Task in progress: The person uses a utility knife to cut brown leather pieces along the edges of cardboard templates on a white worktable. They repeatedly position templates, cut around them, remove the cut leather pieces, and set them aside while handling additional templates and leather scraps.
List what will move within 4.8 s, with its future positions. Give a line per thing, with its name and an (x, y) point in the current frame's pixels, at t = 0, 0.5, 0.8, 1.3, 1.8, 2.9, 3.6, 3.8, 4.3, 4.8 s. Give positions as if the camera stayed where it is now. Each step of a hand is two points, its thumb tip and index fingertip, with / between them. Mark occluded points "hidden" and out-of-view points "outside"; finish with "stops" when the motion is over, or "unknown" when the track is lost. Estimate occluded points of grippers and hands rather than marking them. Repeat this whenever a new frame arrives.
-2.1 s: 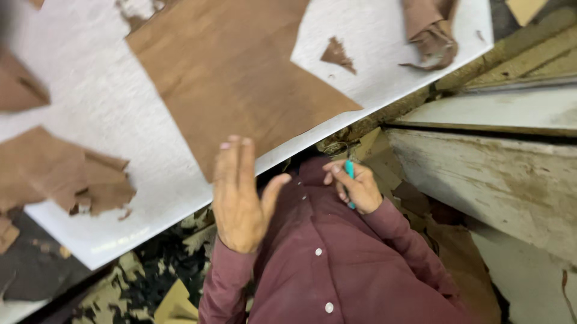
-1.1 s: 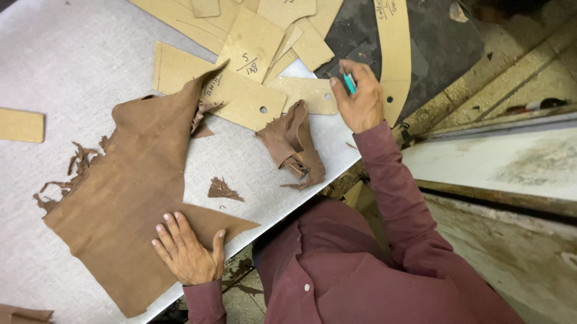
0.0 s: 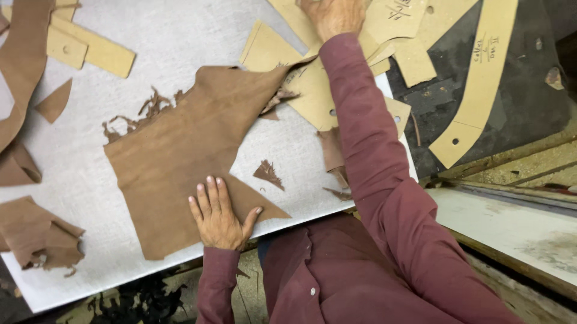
teal utility knife: (396, 101) (326, 144) (266, 204) (253, 226) (246, 230) (254, 235) (198, 219) (225, 214) (285, 199) (257, 243)
narrow cardboard strip template with hole: (307, 63) (301, 135) (224, 211) (209, 218) (206, 221) (220, 216) (224, 215) (209, 227) (204, 225) (205, 224)
left hand: (263, 205)/(218, 175) (244, 236)/(201, 209) (168, 259)/(156, 248) (172, 247)/(168, 233) (169, 250)/(165, 238) (191, 228)/(213, 216) (259, 270)/(230, 230) (252, 274)/(221, 235) (236, 267)/(210, 230) (207, 234)/(213, 209)

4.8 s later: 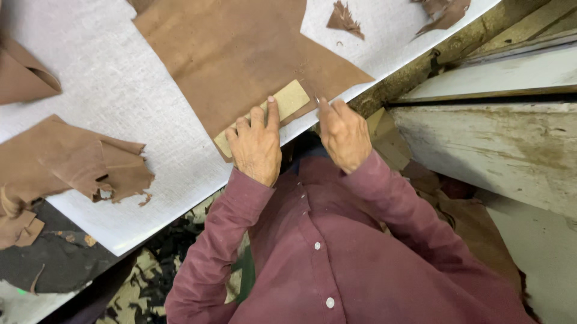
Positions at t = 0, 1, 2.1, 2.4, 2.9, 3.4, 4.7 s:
teal utility knife: (332, 119) (305, 126) (358, 112) (329, 156) (336, 153) (343, 114) outside
narrow cardboard strip template with hole: (262, 119) (163, 135) (177, 146) (242, 119) (259, 84) (260, 79) (263, 81)
curled brown leather strip: hidden (276, 126) outside stops
left hand: (268, 129)/(269, 97) (273, 146)/(257, 119) (184, 164)/(154, 150) (241, 136)/(216, 119) (254, 123)/(228, 97) (242, 123)/(225, 104) (230, 98)/(259, 79)
right hand: (323, 113)/(323, 101) (295, 140)/(299, 132) (340, 110)/(343, 100) (311, 157)/(308, 157) (331, 158)/(321, 145) (340, 117)/(336, 103) (351, 33)/(340, 25)

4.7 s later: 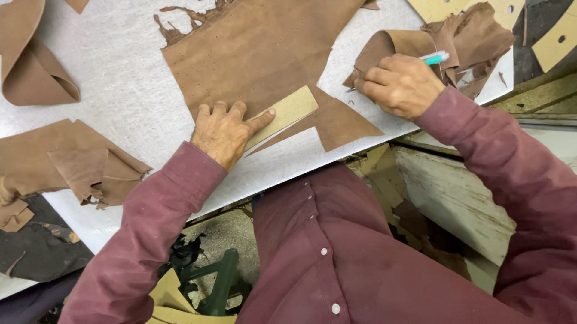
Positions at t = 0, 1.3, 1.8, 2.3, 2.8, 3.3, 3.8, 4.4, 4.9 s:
teal utility knife: (410, 67) (389, 76) (333, 109) (265, 168) (243, 145) (315, 193) (355, 144) (321, 109) (329, 109)
narrow cardboard strip template with hole: (274, 119) (270, 121) (271, 120) (272, 120) (272, 120) (276, 120) (267, 137) (135, 124) (136, 122)
left hand: (240, 127)/(271, 114) (327, 168)/(280, 125) (317, 167)/(282, 122) (210, 107)/(203, 91) (238, 114)/(225, 86) (268, 139)/(255, 107) (253, 162)/(243, 151) (211, 141)/(183, 134) (226, 132)/(213, 132)
right hand: (367, 93)/(358, 85) (348, 83)/(349, 74) (332, 108)/(329, 95) (262, 166)/(264, 153) (243, 151)/(239, 134) (305, 177)/(308, 164) (337, 137)/(346, 119) (306, 109)/(315, 105) (309, 110)/(319, 110)

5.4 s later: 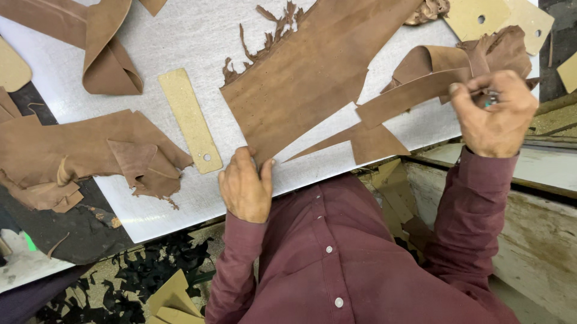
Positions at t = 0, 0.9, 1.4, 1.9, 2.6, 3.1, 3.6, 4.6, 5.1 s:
teal utility knife: (490, 100) (357, 199) (441, 179) (522, 108) (464, 107) hidden hidden (327, 96) (302, 103)
narrow cardboard strip template with hole: (190, 121) (190, 121) (190, 121) (190, 121) (185, 119) (188, 117) (197, 126) (275, 104) (276, 101)
dark brown leather strip: (415, 95) (396, 58) stops
left hand: (272, 162)/(253, 157) (298, 161)/(254, 114) (255, 158)/(240, 130) (368, 151)/(353, 112) (232, 147)/(202, 147) (226, 148)/(191, 145) (220, 160)/(188, 154) (278, 145)/(263, 115) (274, 142)/(274, 99)
right hand: (470, 86)/(477, 89) (343, 189)/(334, 190) (423, 166)/(430, 157) (509, 99)/(525, 86) (445, 92)/(453, 81) (446, 303)/(450, 295) (528, 281)/(497, 256) (327, 118)/(303, 121) (311, 138)/(300, 137)

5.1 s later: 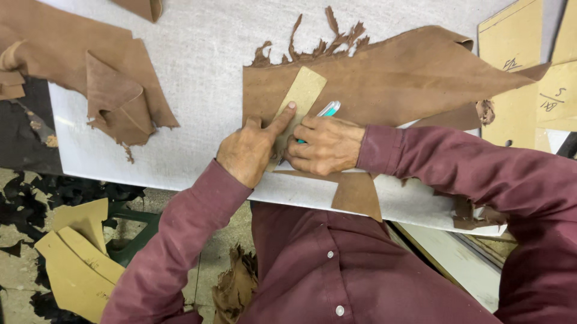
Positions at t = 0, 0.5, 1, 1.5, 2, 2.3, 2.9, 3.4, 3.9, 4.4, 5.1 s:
teal utility knife: (316, 123) (376, 34) (336, 83) (296, 105) (349, 32) (387, 54) (338, 84) (321, 79) (298, 154) (286, 152) (359, 135)
narrow cardboard strip template with hole: (294, 112) (294, 114) (286, 117) (292, 118) (291, 121) (292, 114) (269, 124) (217, 116) (218, 115) (223, 119) (223, 119)
left hand: (268, 143)/(292, 104) (269, 149)/(292, 113) (314, 160)/(291, 130) (351, 177)/(297, 152) (345, 180)/(295, 145) (295, 152)/(271, 131) (272, 147)/(237, 131) (236, 134)/(203, 124) (254, 138)/(226, 125) (253, 137)/(234, 126) (298, 121)/(286, 109)
right hand: (305, 161)/(296, 154) (364, 71)/(336, 68) (322, 103)/(303, 99) (286, 142)/(267, 133) (330, 65)/(306, 63) (356, 69)/(349, 55) (327, 88)/(326, 73) (330, 87)/(320, 72) (297, 156)/(291, 139) (292, 166)/(284, 142) (342, 129)/(359, 123)

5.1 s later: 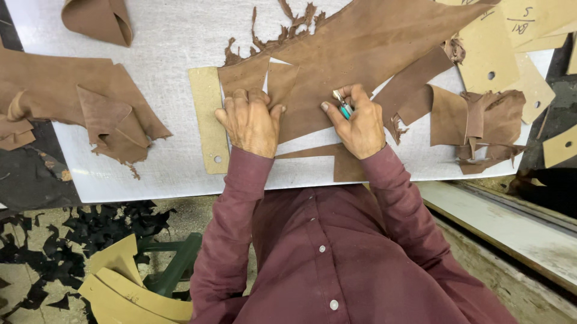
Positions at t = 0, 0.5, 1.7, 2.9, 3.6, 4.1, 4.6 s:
teal utility knife: (343, 107) (340, 107) (222, 183) (348, 178) (378, 131) (345, 155) (312, 180)
large ragged brown leather piece: (365, 54) (365, 54) (365, 54) (346, 65) (299, 69) (337, 34) (287, 60)
brown leather strip: (277, 95) (187, 108) outside stops
left hand: (282, 109)/(268, 100) (186, 107)/(177, 101) (140, 62)/(91, 27) (265, 85)/(245, 62) (225, 71)/(200, 50) outside outside
right hand: (326, 106)/(341, 96) (314, 110)/(327, 93) (236, 184)/(214, 159) (339, 172)/(346, 149) (358, 116)/(370, 109) unknown

